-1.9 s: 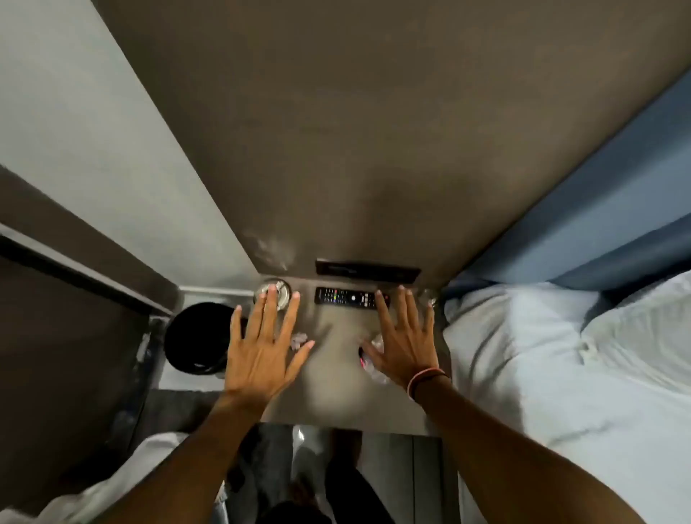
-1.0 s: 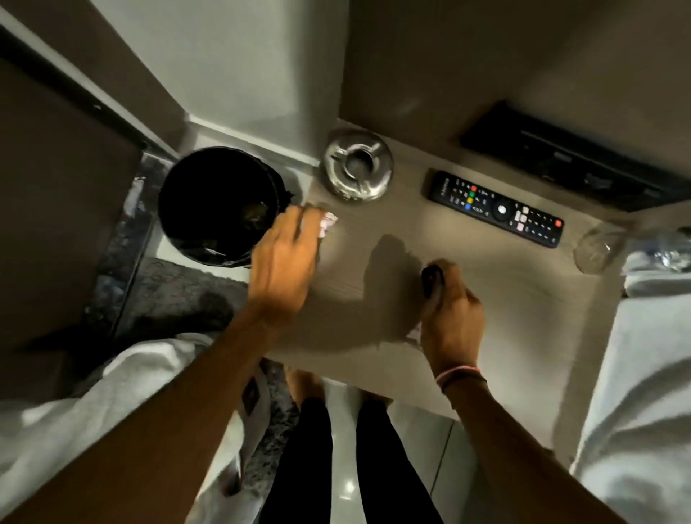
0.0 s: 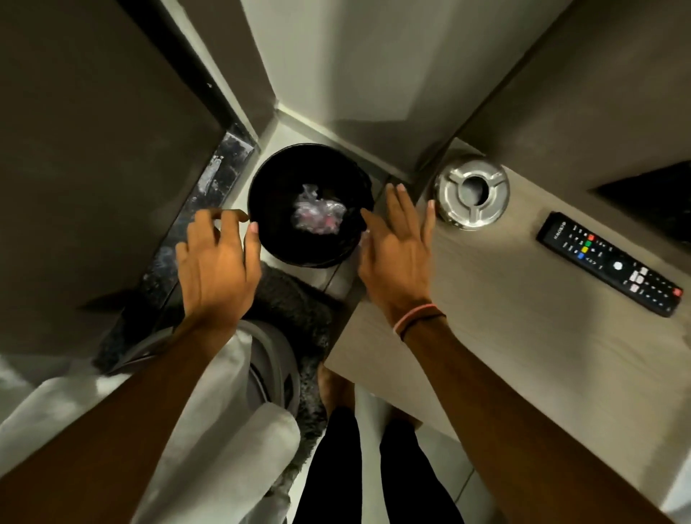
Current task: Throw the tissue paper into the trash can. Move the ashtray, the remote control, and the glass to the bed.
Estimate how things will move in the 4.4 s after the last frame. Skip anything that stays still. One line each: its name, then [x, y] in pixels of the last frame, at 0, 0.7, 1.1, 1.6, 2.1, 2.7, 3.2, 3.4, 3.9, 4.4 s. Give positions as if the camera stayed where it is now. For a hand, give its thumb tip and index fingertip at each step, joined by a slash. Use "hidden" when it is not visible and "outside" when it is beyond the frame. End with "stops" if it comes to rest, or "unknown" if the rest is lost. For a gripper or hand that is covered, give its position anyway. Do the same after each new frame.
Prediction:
round steel ashtray: [471, 192] [478, 186] [495, 207] outside outside outside stops
black remote control: [611, 264] [613, 263] [605, 298] outside outside outside stops
left hand: [250, 224]/[237, 221] [501, 237]/[522, 170] [513, 263]/[542, 193] outside outside outside outside outside outside outside
right hand: [367, 238]/[364, 214] [608, 288]/[630, 248] [595, 317]/[630, 295] outside outside outside outside outside outside outside

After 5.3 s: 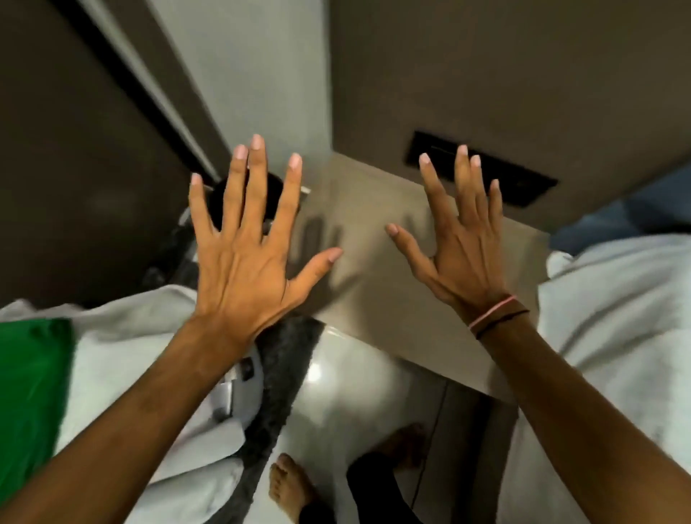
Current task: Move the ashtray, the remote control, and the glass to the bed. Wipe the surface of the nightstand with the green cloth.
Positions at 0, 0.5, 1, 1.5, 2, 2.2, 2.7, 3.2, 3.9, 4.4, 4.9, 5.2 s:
folded green cloth: [30, 394] [30, 394] [23, 381] [363, 309] [460, 354] [451, 351] [474, 253] [463, 223] [397, 209] [365, 296] [311, 270] [333, 207]
left hand: [335, 243]/[291, 163] outside outside [319, 302]/[318, 266] [424, 348]/[428, 327] [432, 366]/[431, 330] [454, 260]/[459, 232] [444, 226]/[450, 198] [371, 216]/[377, 190] [335, 306]/[343, 277] [286, 278]/[289, 247] [310, 215]/[309, 187]
right hand: [392, 222]/[430, 159] outside/[26, 297] [9, 330]/[18, 311] [402, 290]/[412, 278] [500, 362]/[519, 347] [473, 369]/[497, 349] [495, 263]/[517, 248] [479, 228]/[501, 215] [412, 225]/[429, 207] [380, 318]/[399, 299] [325, 286]/[344, 266] [347, 217]/[360, 200]

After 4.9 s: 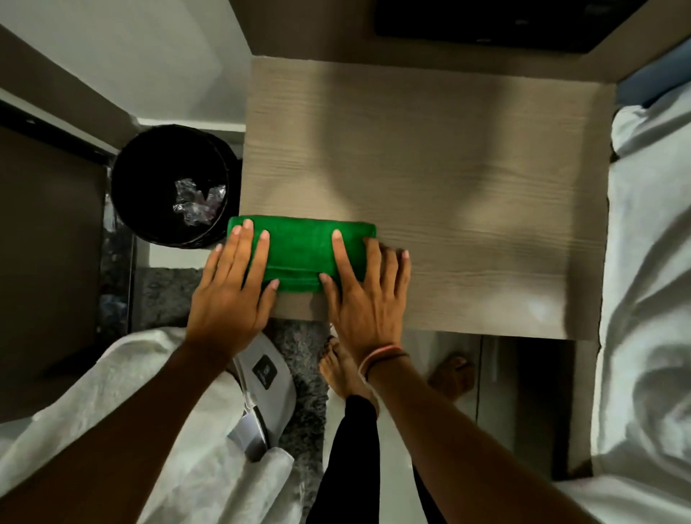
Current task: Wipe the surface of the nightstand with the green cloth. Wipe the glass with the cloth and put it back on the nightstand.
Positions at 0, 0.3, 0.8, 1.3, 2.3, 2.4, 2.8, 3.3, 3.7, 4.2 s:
clear drinking glass: hidden hidden hidden hidden outside outside outside [428, 182] [451, 184] [492, 150]
folded green cloth: [302, 253] [299, 147] [281, 152] [309, 127] [309, 127] [309, 127] [309, 127] [283, 158] [337, 132] [490, 149]
left hand: [272, 278]/[259, 233] [271, 173]/[252, 127] [287, 215]/[257, 190] [448, 161]/[441, 94] outside outside [392, 140]/[401, 71] [306, 171]/[296, 138] [323, 157]/[316, 81] [439, 174]/[491, 138]
right hand: [330, 272]/[346, 233] [326, 158]/[337, 122] [301, 141]/[284, 103] [518, 60]/outside outside outside outside/[671, 87] [464, 148]/[414, 158] [472, 157]/[417, 166] [507, 137]/[463, 134]

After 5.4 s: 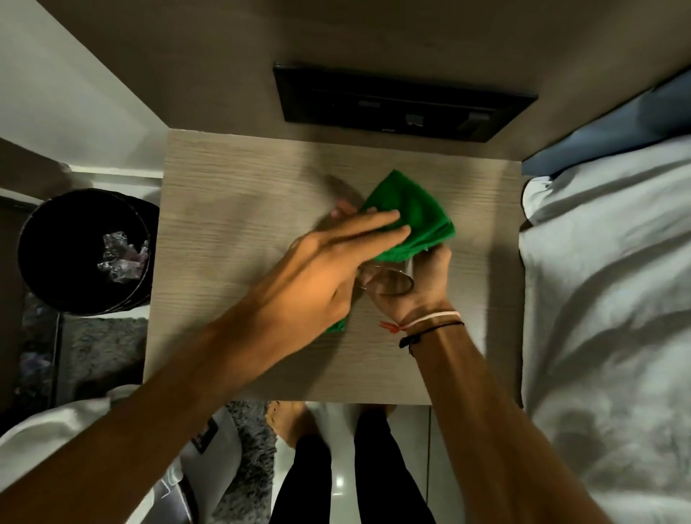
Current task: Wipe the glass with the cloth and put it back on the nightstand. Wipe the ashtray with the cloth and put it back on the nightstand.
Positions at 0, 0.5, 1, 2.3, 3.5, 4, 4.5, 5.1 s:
round steel ashtray: hidden hidden hidden hidden outside outside [381, 271] [371, 273]
clear drinking glass: [389, 259] [395, 253] [503, 218] [516, 168] stops
folded green cloth: [399, 224] [413, 205] [387, 243] [233, 219] hidden [439, 293] [210, 254] [286, 175]
left hand: [345, 256]/[399, 222] [359, 241]/[407, 191] [324, 273]/[376, 230] [234, 277]/[225, 205] outside outside [234, 263]/[215, 216] [274, 221]/[290, 153]
right hand: [414, 215]/[368, 206] [413, 210]/[379, 208] [511, 203]/[531, 213] [479, 226]/[541, 210] outside outside [419, 236]/[377, 226] [403, 237]/[361, 230]

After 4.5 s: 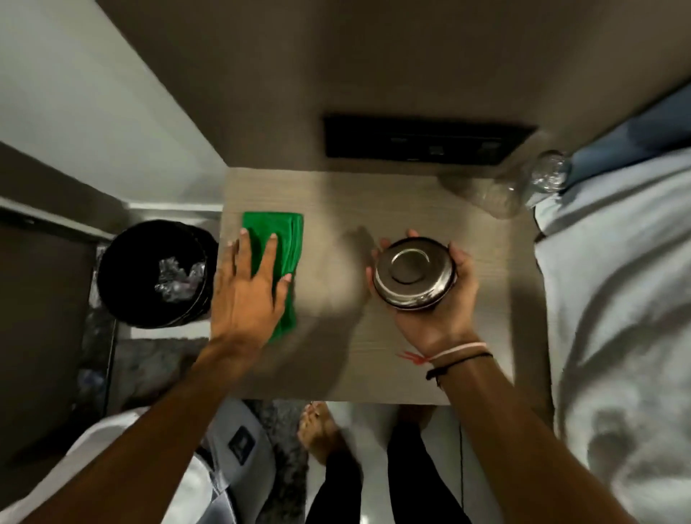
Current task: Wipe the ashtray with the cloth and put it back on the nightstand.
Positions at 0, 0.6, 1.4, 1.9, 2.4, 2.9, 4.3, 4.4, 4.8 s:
round steel ashtray: [413, 273] [404, 277] [437, 260] [452, 269] [428, 247] [405, 256] [270, 195] [271, 197] [264, 195]
folded green cloth: [272, 265] [351, 193] [480, 187] [489, 240] [456, 201] [422, 204] [189, 277] [186, 269] [303, 201]
left hand: [284, 276]/[268, 237] [325, 235]/[338, 181] [404, 223]/[441, 176] [405, 269]/[457, 231] [400, 241]/[434, 201] [356, 242]/[396, 197] [205, 323]/[226, 271] [200, 319]/[219, 262] [254, 278]/[300, 210]
right hand: [444, 243]/[407, 237] [429, 246]/[392, 243] [475, 225]/[425, 219] [494, 231]/[443, 230] [462, 221]/[417, 213] [442, 229]/[392, 230] [285, 180]/[292, 194] [283, 184]/[300, 199] [348, 209]/[366, 178]

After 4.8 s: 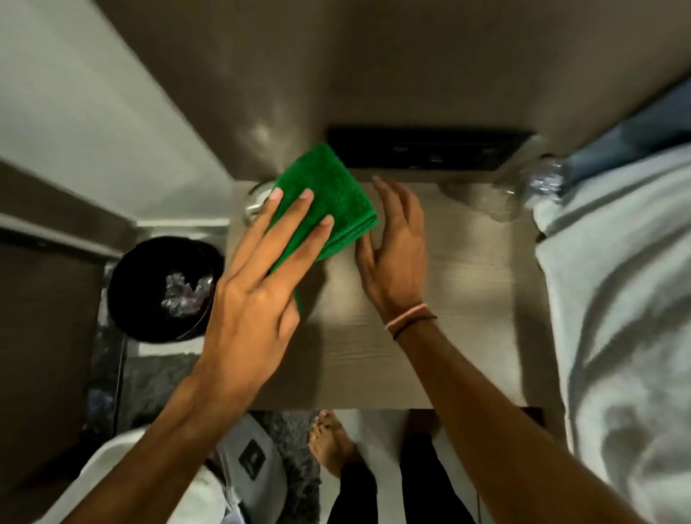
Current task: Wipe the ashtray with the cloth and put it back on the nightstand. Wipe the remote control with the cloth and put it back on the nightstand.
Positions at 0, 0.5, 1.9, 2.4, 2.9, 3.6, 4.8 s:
black remote control: hidden outside [641, 323] [504, 290] [408, 267] [415, 277] [411, 204]
folded green cloth: [322, 207] outside [634, 184] [448, 230] [353, 203] [425, 252] [329, 247]
left hand: [269, 284]/[315, 217] outside [558, 216]/[630, 173] [407, 264]/[453, 225] [321, 219]/[377, 178] [385, 281]/[431, 251] [303, 268]/[337, 231]
right hand: [359, 216]/[376, 185] outside [627, 260]/[577, 232] unknown

